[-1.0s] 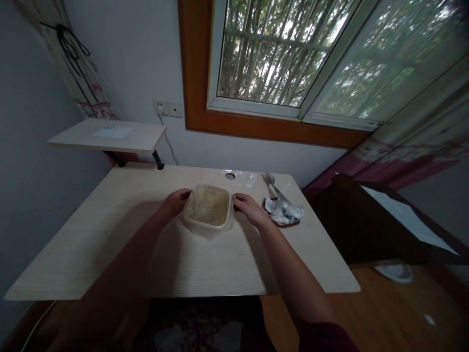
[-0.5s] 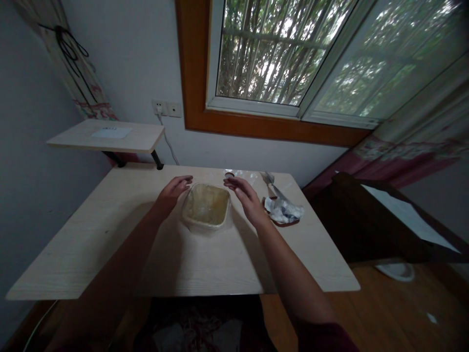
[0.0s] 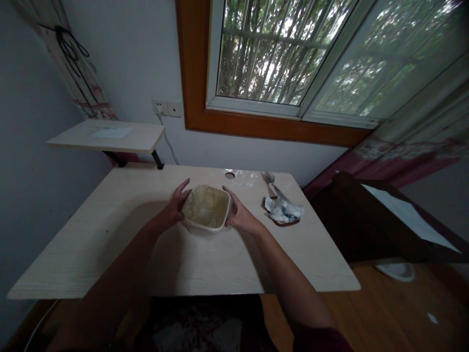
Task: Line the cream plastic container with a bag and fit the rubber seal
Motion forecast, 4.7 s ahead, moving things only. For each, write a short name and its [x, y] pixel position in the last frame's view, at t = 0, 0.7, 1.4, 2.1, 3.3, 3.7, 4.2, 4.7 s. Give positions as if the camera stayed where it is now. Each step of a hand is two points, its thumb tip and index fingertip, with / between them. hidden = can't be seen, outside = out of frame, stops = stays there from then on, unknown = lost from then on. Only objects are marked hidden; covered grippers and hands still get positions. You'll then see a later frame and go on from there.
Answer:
cream plastic container lined with a clear bag: [207, 210] [205, 204] [190, 192] [189, 192] [190, 191] [198, 192] stops
left hand: [183, 216]/[188, 180] [179, 206]/[175, 187] [198, 208]/[198, 206] [188, 207]/[191, 204] [178, 205]/[188, 197] [176, 204]/[172, 178] [177, 206]/[178, 206] [180, 205]/[172, 184]
right hand: [226, 227]/[222, 188] [236, 207]/[234, 194] [211, 218]/[212, 215] [206, 214]/[203, 211] [200, 205]/[200, 202] [209, 204]/[209, 202] [212, 203]/[211, 200] [215, 202]/[213, 199]

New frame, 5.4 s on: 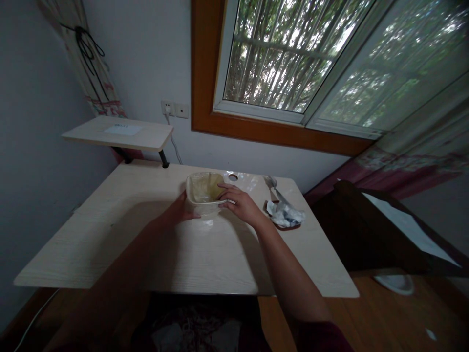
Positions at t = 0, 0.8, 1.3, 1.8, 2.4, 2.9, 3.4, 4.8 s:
cream plastic container lined with a clear bag: [205, 193] [209, 195] [214, 203] [218, 207] [217, 208] [220, 211] [220, 211] [187, 192]
left hand: [200, 217]/[195, 185] [195, 194]/[188, 197] [199, 207]/[193, 203] [204, 221]/[199, 212] [206, 221]/[199, 214] [209, 228]/[202, 223] [205, 225]/[200, 219] [189, 174]/[192, 172]
right hand: [219, 205]/[218, 205] [223, 212]/[217, 213] [207, 209]/[203, 202] [206, 212]/[207, 206] [205, 216]/[203, 205] [208, 212]/[205, 209] [208, 212]/[205, 209] [209, 207]/[207, 199]

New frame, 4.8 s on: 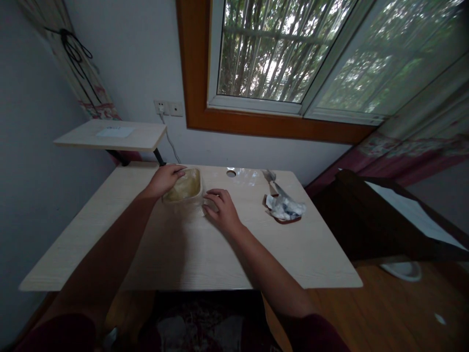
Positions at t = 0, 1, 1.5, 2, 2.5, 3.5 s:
cream plastic container lined with a clear bag: [183, 191] [193, 193] [194, 192] stops
left hand: [184, 173]/[188, 170] [195, 174]/[198, 169] [177, 194]/[173, 165] unknown
right hand: [205, 205]/[203, 197] [214, 204]/[217, 187] [200, 212]/[219, 172] [194, 220]/[197, 193] [214, 207]/[218, 184] [211, 198]/[209, 197]

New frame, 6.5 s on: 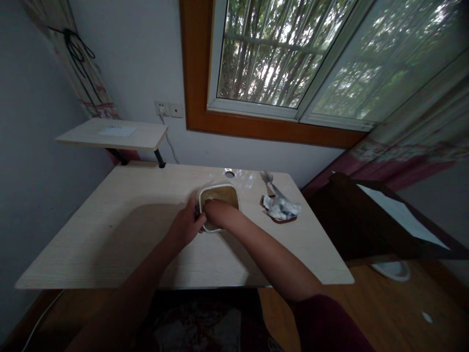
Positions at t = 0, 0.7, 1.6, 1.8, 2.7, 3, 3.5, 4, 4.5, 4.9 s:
cream plastic container lined with a clear bag: [218, 206] [213, 202] [205, 202] [206, 203] [206, 204] [206, 204] [205, 204] [205, 204] [210, 201] [214, 201]
left hand: [205, 215]/[200, 211] [198, 209]/[193, 207] [203, 188]/[203, 174] [200, 185]/[202, 181] [192, 195]/[191, 188] [190, 195]/[189, 190] [187, 179]/[187, 174] [197, 194]/[207, 174] [198, 187]/[197, 170] [200, 189]/[193, 192]

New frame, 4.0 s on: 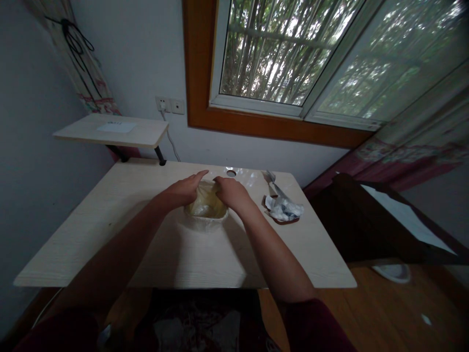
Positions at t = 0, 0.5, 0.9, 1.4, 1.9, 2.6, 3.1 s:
cream plastic container lined with a clear bag: [206, 204] [210, 201] [215, 201] [218, 202] [219, 206] [210, 198] [208, 193]
left hand: [197, 193]/[208, 173] [199, 186]/[198, 169] [200, 189]/[193, 192] [201, 194]/[196, 196] [202, 204]/[200, 202] [195, 195]/[190, 195] [194, 191]/[188, 193]
right hand: [220, 191]/[214, 182] [227, 186]/[220, 179] [228, 184]/[221, 176] [213, 204]/[210, 201] [211, 208]/[206, 198] [216, 199]/[215, 197] [229, 191]/[228, 187]

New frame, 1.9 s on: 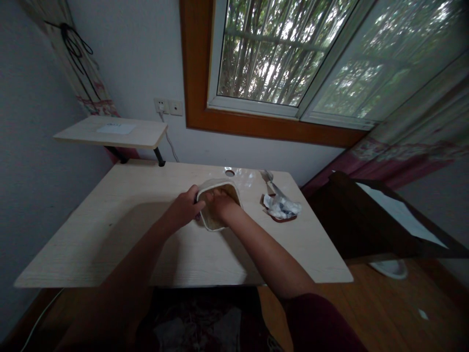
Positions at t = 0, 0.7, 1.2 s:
cream plastic container lined with a clear bag: [218, 204] [210, 197] [208, 192]
left hand: [202, 203]/[200, 201] [195, 194]/[190, 194] [194, 190]/[188, 192]
right hand: [210, 207]/[206, 197] [216, 197]/[214, 195] [228, 189]/[228, 185]

